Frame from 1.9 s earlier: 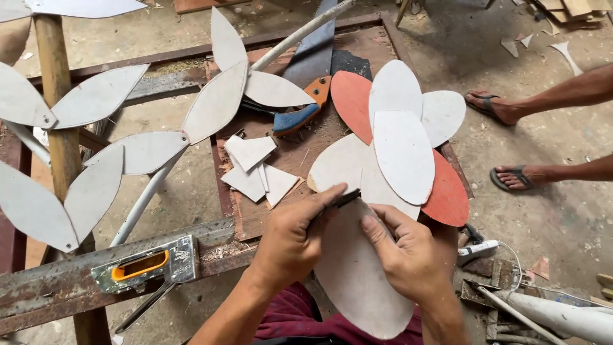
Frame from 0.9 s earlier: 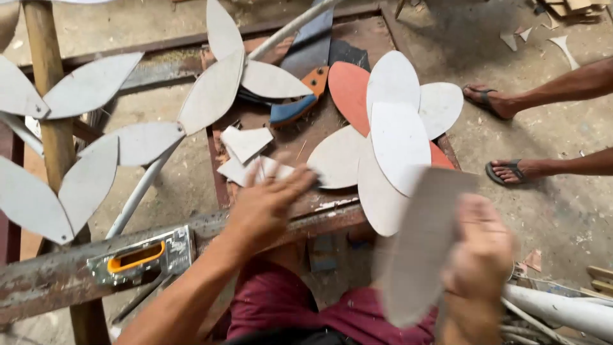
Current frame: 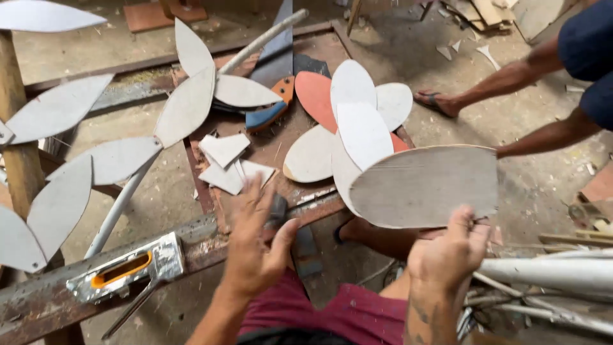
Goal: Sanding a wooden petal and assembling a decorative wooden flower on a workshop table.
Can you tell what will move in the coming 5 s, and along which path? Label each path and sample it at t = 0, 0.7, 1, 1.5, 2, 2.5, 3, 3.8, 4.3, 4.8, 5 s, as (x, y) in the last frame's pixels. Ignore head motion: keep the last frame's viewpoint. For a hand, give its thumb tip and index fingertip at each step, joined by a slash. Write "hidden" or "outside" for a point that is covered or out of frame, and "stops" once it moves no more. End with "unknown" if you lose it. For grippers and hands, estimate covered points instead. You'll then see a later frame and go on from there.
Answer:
sanded off-white wooden petal: (426, 187) (332, 207) (219, 159) (239, 177) (201, 173) (152, 168) (265, 163) (248, 175) (239, 175) (346, 107) (344, 71)
bright white wooden petal: (364, 135) (364, 135) (364, 135) (361, 140) (357, 141) (417, 127) (433, 203) (392, 253) (347, 251) (405, 267) (419, 248)
red and white six-petal wooden flower: (354, 137) (354, 137) (354, 137) (354, 137) (354, 137) (354, 137) (354, 137) (364, 154) (370, 138) (378, 129) (378, 129)
left hand: (295, 224)/(274, 178) (334, 286)/(338, 262) (188, 182)/(163, 178) (194, 168)/(186, 170) unknown
right hand: (468, 209)/(470, 201) (391, 216)/(315, 206) (379, 145)/(400, 130) (368, 139)/(389, 116) (341, 155)/(379, 120) (429, 122)/(430, 123) (436, 155)/(434, 166) (399, 230)/(390, 237) (362, 217)/(354, 230) (435, 242)/(402, 251) (446, 231)/(401, 240)

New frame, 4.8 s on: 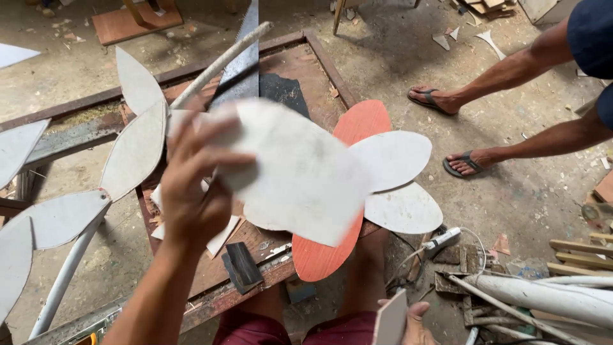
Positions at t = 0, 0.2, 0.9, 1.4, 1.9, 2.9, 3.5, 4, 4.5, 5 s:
sanded off-white wooden petal: (292, 172) (301, 111) (325, 128) (330, 100) (366, 111) (323, 129) (324, 128) (324, 127) (335, 129) (337, 128)
bright white wooden petal: (391, 321) (404, 305) (393, 275) (384, 274) (421, 279) (409, 293) (392, 288) (387, 281) (319, 298) (348, 305)
red and white six-petal wooden flower: (350, 180) (350, 180) (350, 180) (350, 180) (350, 180) (350, 180) (348, 177) (349, 173) (342, 182) (337, 179)
left hand: (233, 169)/(251, 157) (259, 105)/(281, 101) (313, 114)/(296, 92) (314, 108)/(310, 93) (344, 153)/(345, 176) (308, 135)/(296, 130) (307, 138)/(294, 148) (322, 149)/(298, 143) (326, 149)/(308, 140) (333, 164)/(323, 130)
right hand: (424, 293)/(389, 299) (434, 286)/(385, 291) (439, 248)/(412, 255) (429, 252)/(409, 254) (429, 241)/(395, 238) (417, 251)/(406, 246) (453, 255)/(402, 256) (428, 243)/(386, 253) (342, 245)/(303, 262) (384, 261)/(344, 271)

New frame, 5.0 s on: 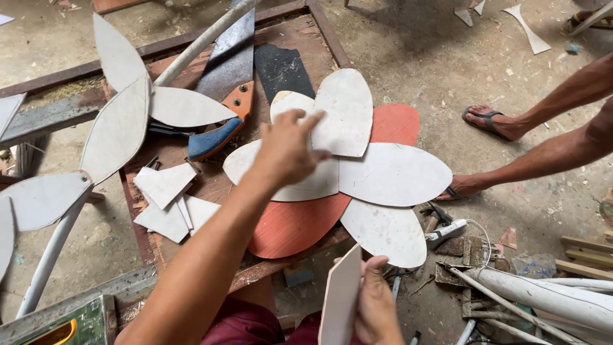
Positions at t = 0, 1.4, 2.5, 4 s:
sanded off-white wooden petal: (343, 113) (343, 113) (343, 113) (368, 130)
bright white wooden petal: (340, 299) (330, 218) (333, 219) (334, 208)
left hand: (331, 150)/(322, 111) (341, 163)/(345, 157) (316, 188)/(310, 172) (349, 233)/(322, 187)
right hand: (381, 256)/(338, 263) (370, 164)/(376, 155) (367, 151)/(380, 147) (384, 134)/(398, 110)

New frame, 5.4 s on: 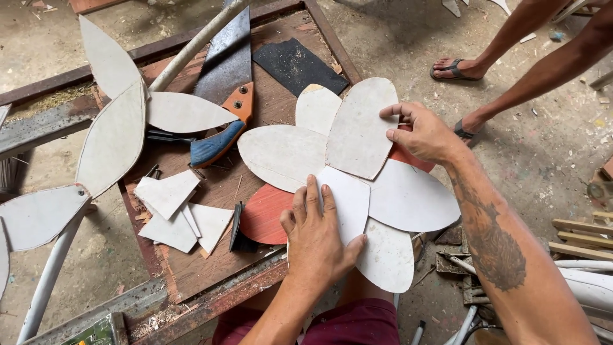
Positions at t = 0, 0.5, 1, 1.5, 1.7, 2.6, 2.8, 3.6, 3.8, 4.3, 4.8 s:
sanded off-white wooden petal: (362, 128) (361, 130) (361, 132) (435, 106) (386, 117) (376, 113) (379, 111) (367, 133) (368, 134) (363, 133) (359, 134)
right hand: (389, 133)/(381, 117) (390, 135)/(382, 116) (388, 137)/(394, 99) (457, 81)/(470, 42) (380, 86)/(369, 75) (391, 107)/(391, 97) (399, 113)/(406, 113) (384, 135)/(396, 140) (384, 134)/(399, 142) (377, 138)/(400, 131) (346, 154)/(373, 125)

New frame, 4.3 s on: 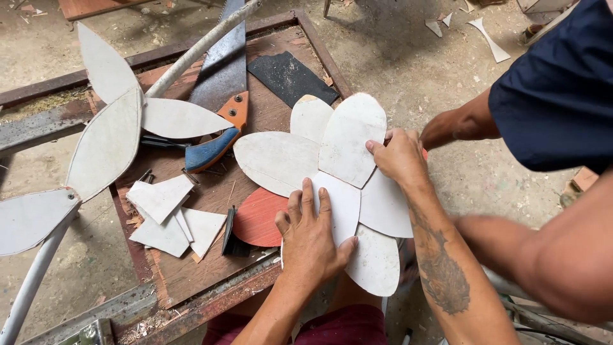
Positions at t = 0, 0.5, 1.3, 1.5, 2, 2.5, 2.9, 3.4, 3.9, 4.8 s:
bright white wooden petal: (334, 217) (333, 216) (330, 221) (332, 219) (332, 221) (320, 232) (320, 232) (321, 233) stops
left hand: (354, 240)/(321, 191) (353, 241)/(320, 191) (353, 244)/(321, 193) (353, 243)/(322, 193) (355, 245)/(321, 193) (313, 178)/(311, 164) (322, 168)/(317, 153) (320, 168)/(317, 156) (319, 169)/(318, 158) (303, 116)/(283, 112)
right hand: (366, 145)/(387, 140) (337, 160)/(362, 133) (342, 176)/(356, 153) (346, 177)/(358, 153) (347, 174)/(350, 159) (340, 186)/(350, 165) (339, 183)/(351, 167) stops

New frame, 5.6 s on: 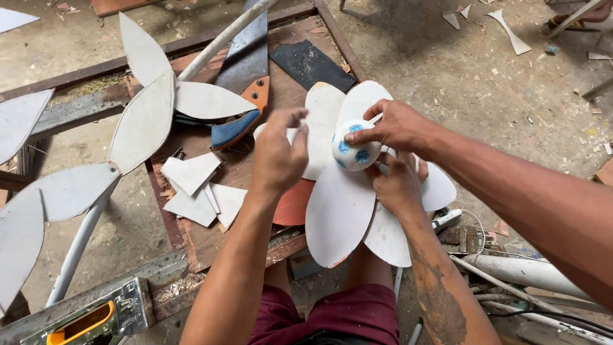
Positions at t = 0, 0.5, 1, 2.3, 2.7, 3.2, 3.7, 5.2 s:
white ball with blue spots: (355, 146) (353, 154) (356, 156) (355, 157) stops
left hand: (306, 129)/(309, 111) (348, 181)/(344, 133) (354, 178)/(345, 136) (351, 171)/(328, 120) (337, 343)/(344, 328) (342, 335)/(345, 312) stops
right hand: (365, 165)/(369, 161) (376, 168)/(369, 157) (381, 159)/(382, 135) (356, 181)/(372, 141) (362, 184)/(373, 144) (356, 187)/(374, 139) (346, 185)/(369, 139) (347, 188)/(368, 141)

